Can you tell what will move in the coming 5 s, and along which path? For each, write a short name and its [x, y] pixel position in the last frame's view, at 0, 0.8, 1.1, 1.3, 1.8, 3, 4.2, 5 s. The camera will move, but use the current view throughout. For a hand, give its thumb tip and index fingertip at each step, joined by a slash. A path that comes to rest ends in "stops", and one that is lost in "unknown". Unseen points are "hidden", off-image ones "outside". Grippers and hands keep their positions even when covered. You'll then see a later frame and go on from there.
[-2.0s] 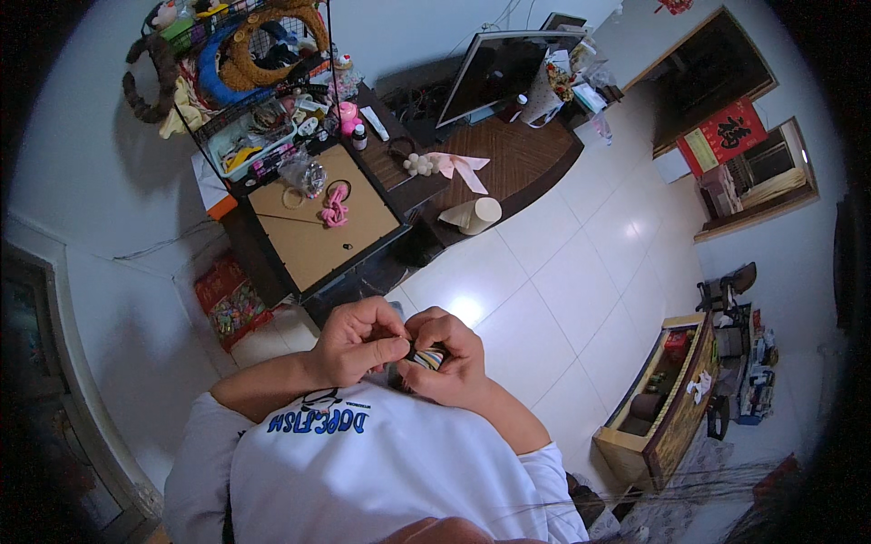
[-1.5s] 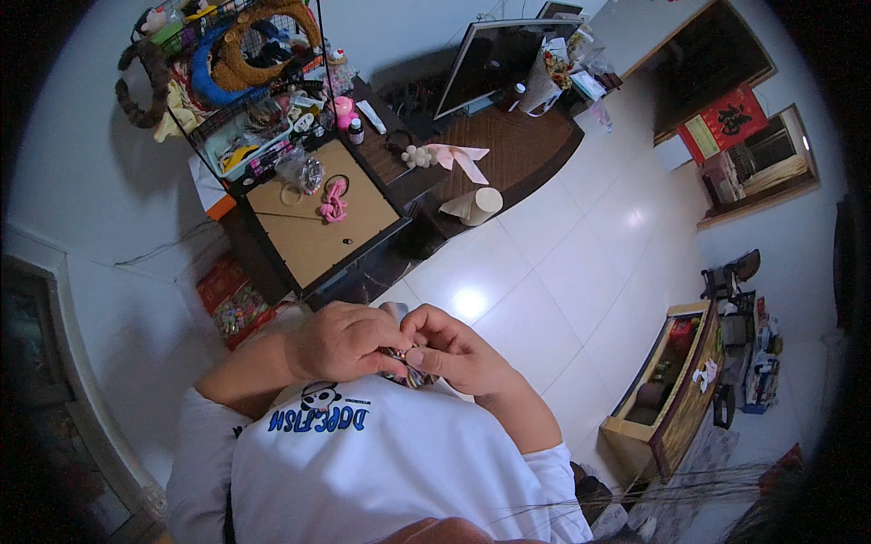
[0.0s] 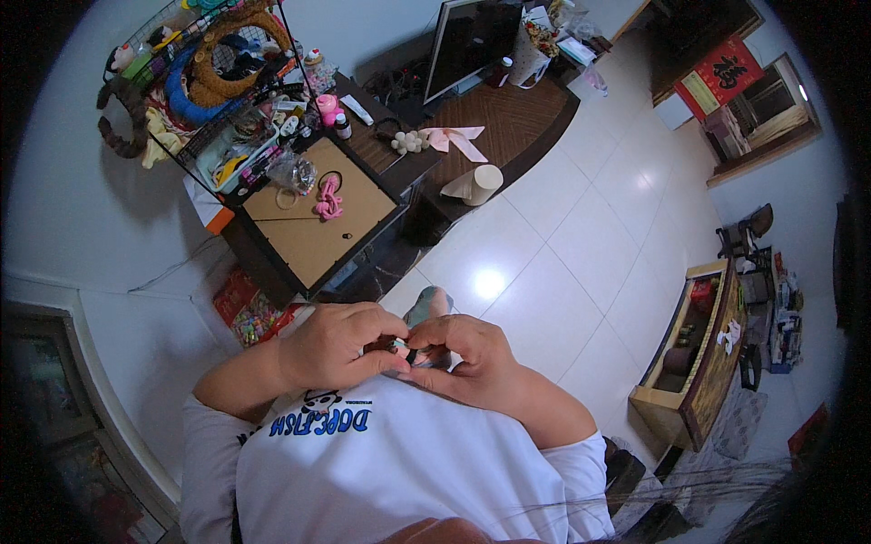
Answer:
striped fabric bundle tied with a black band: [415, 354] [418, 354] [427, 352] [421, 351] [421, 347] [419, 361] [415, 345] [405, 319]
left hand: [396, 368]/[403, 331] [401, 380]/[407, 347] [398, 367]/[403, 353] [394, 362]/[401, 350] [391, 364]/[398, 351] [396, 392]/[399, 384] [389, 353]/[399, 347] [378, 311]/[377, 302]
right hand: [411, 380]/[413, 345] [413, 371]/[408, 344] [407, 370]/[412, 341] [402, 362]/[411, 333] [413, 360]/[406, 338] [415, 377]/[409, 352] [412, 354]/[399, 333] [404, 337]/[402, 293]

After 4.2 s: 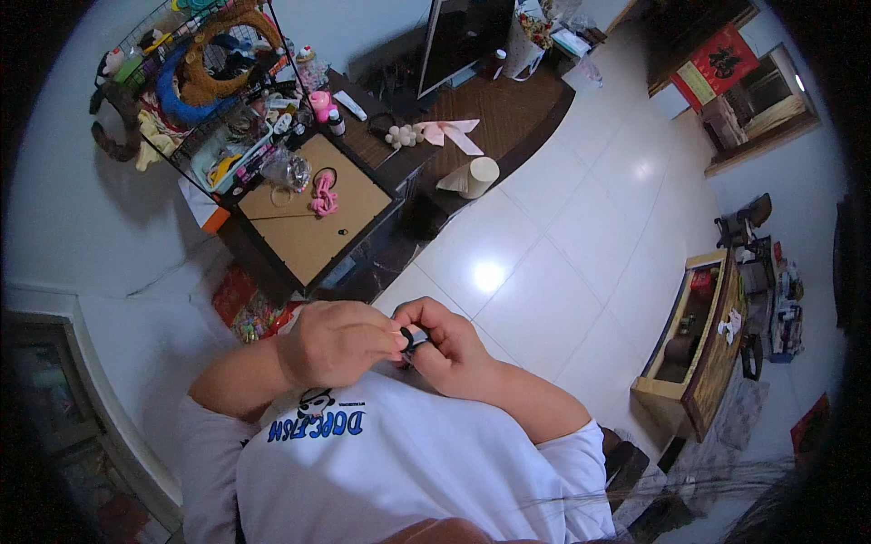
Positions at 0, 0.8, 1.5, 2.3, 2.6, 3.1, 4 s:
striped fabric bundle tied with a black band: [412, 339] [402, 312] [416, 318] [402, 324] [402, 302] [411, 299] [399, 307]
left hand: [387, 347]/[396, 340] [375, 304]/[373, 295] [392, 322]/[402, 309] [387, 310]/[398, 291] [391, 307]/[396, 277] [393, 310]/[390, 296] [386, 318]/[381, 303]
right hand: [409, 348]/[396, 326] [401, 331]/[398, 285] [407, 326]/[402, 296] [411, 309]/[405, 283] [403, 314]/[409, 278] [401, 310]/[400, 284] [399, 322]/[395, 288]

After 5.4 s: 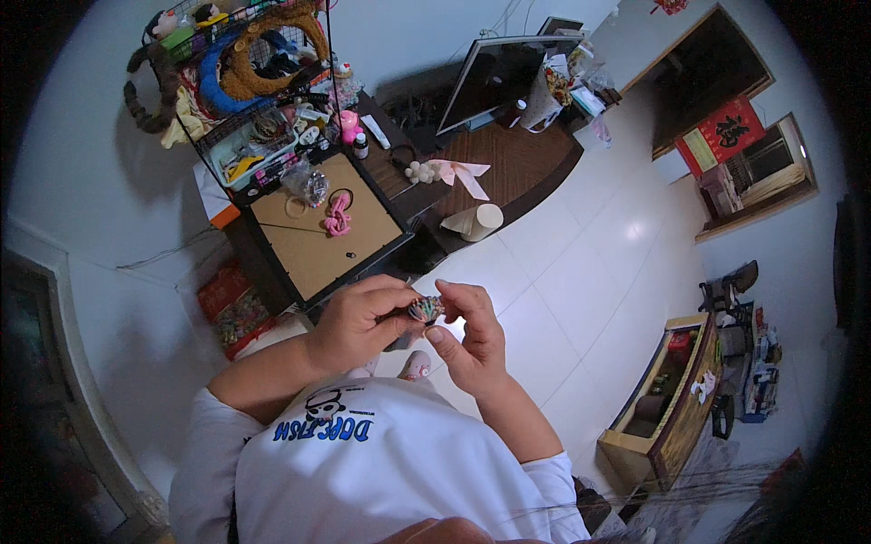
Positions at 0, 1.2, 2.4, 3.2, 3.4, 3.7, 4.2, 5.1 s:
striped fabric bundle tied with a black band: [425, 311] [432, 312] [426, 318] [428, 332] [432, 329] [434, 323] [424, 327] [430, 314]
right hand: [431, 328]/[439, 293] [448, 312]/[442, 308] [444, 329]/[443, 316] [453, 319]/[452, 318] [460, 309]/[455, 311] [456, 312]/[452, 315] [443, 316]/[443, 315] [449, 314]/[445, 316]

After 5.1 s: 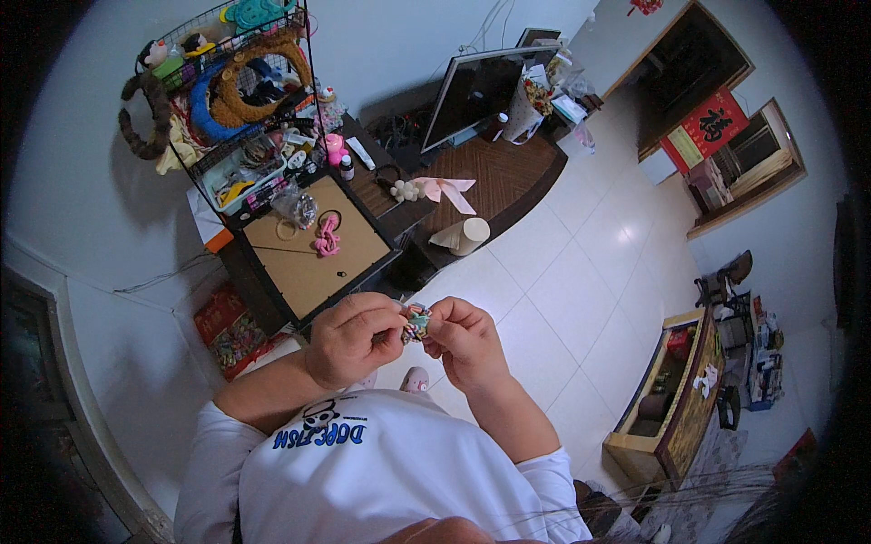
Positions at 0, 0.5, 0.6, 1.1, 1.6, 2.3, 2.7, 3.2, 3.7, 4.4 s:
striped fabric bundle tied with a black band: [415, 324] [412, 339] [410, 341] [401, 328] [411, 331] [419, 308] [436, 315] [424, 314] [439, 306] [427, 310]
left hand: [395, 329]/[400, 320] [406, 343]/[413, 296] [403, 342]/[409, 303] [402, 328]/[405, 285] [412, 322]/[420, 292] [424, 302]/[411, 291] [421, 299]/[419, 289] [400, 293]/[396, 290] [412, 307]/[416, 296] [417, 302]/[418, 294]
right hand: [433, 323]/[430, 325] [434, 325]/[428, 323] [429, 333]/[428, 318] [417, 328]/[418, 306] [408, 330]/[419, 303] [444, 304]/[442, 298] [459, 291]/[457, 285] [461, 300]/[460, 304] [478, 285]/[470, 287] [441, 313]/[450, 299]

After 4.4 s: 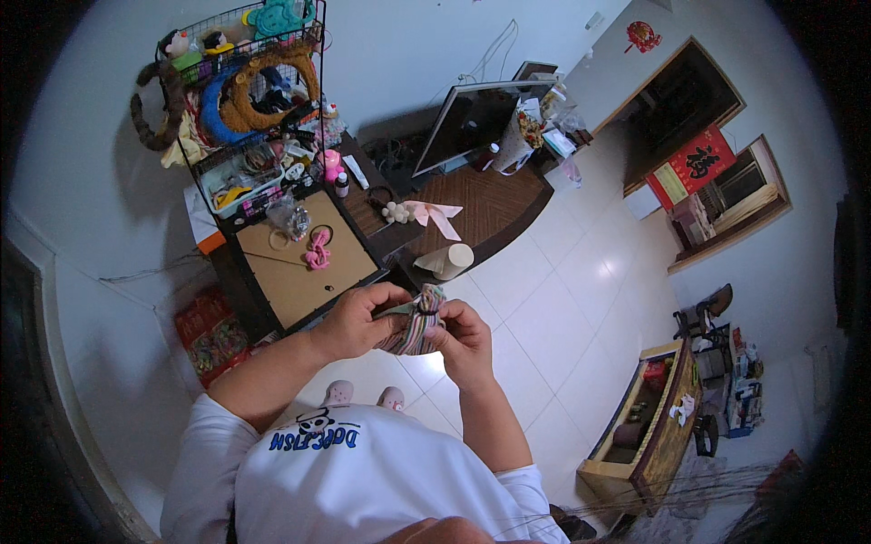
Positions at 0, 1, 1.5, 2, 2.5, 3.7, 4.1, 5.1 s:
striped fabric bundle tied with a black band: [415, 326] [408, 332] [402, 321] [396, 320] [381, 318] [369, 349] [285, 353] [302, 315]
pink knotted hair tie: [317, 250] [317, 250] [317, 250] [317, 250] [317, 250] [317, 250] [317, 250] [299, 243]
left hand: [407, 318]/[408, 310] [410, 306]/[419, 287] [408, 292]/[411, 270] [377, 265]/[379, 254] [289, 241]/[299, 240] [377, 355]/[388, 355] [294, 354]/[303, 348] [288, 302]/[320, 311]
right hand: [428, 330]/[437, 317] [408, 351]/[418, 304] [393, 366]/[391, 337] [419, 374]/[421, 366] [472, 395]/[475, 388] [397, 317]/[392, 309] [333, 283]/[327, 251] [321, 254]/[316, 239]

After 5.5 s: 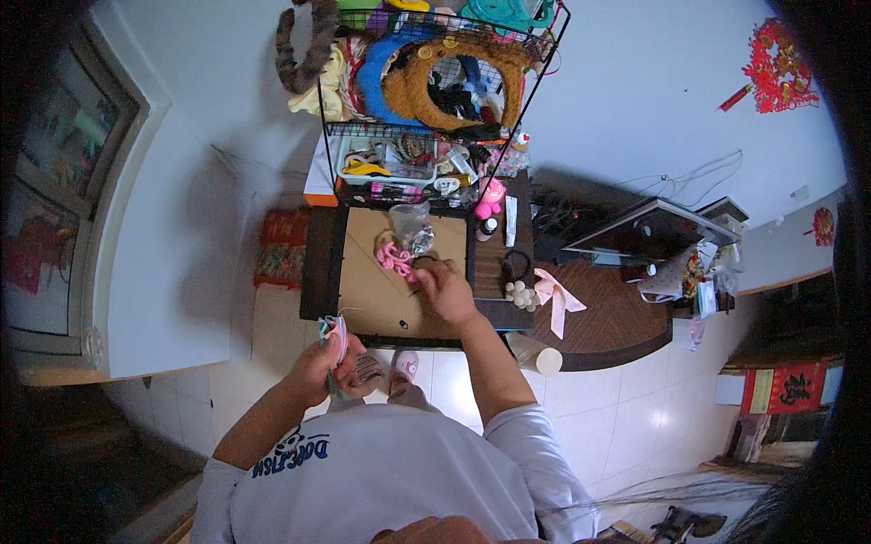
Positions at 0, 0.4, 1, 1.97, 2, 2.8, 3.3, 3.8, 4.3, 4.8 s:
striped fabric bundle tied with a black band: [340, 351] [337, 346] [359, 295] [357, 316] [361, 315] [337, 315] [334, 310] [344, 311] stops
clear plastic bag: [412, 228] [414, 222] [406, 265] [398, 296] [401, 294] [372, 291] [371, 320] [384, 322] [386, 313] [389, 306]
brown beaded hair tie: hidden hidden [404, 282] [403, 309] [401, 306] [373, 303] [369, 309] [394, 316] [405, 314] [451, 306]
left hand: [333, 334]/[359, 352] [348, 344]/[357, 352] [380, 280]/[379, 271] [368, 306]/[378, 304] [366, 319]/[375, 315] [352, 298]/[355, 294] [354, 302]/[356, 287] [360, 304]/[367, 292] [358, 291]/[367, 283] [353, 292]/[360, 280]
right hand: [423, 277]/[427, 268] [424, 234]/[429, 230] [419, 294]/[433, 291] [451, 260]/[446, 264] [455, 257]/[446, 263] [422, 299]/[429, 276] [413, 325]/[400, 306] [404, 322]/[400, 304] [422, 307]/[418, 297] [476, 293]/[457, 275]

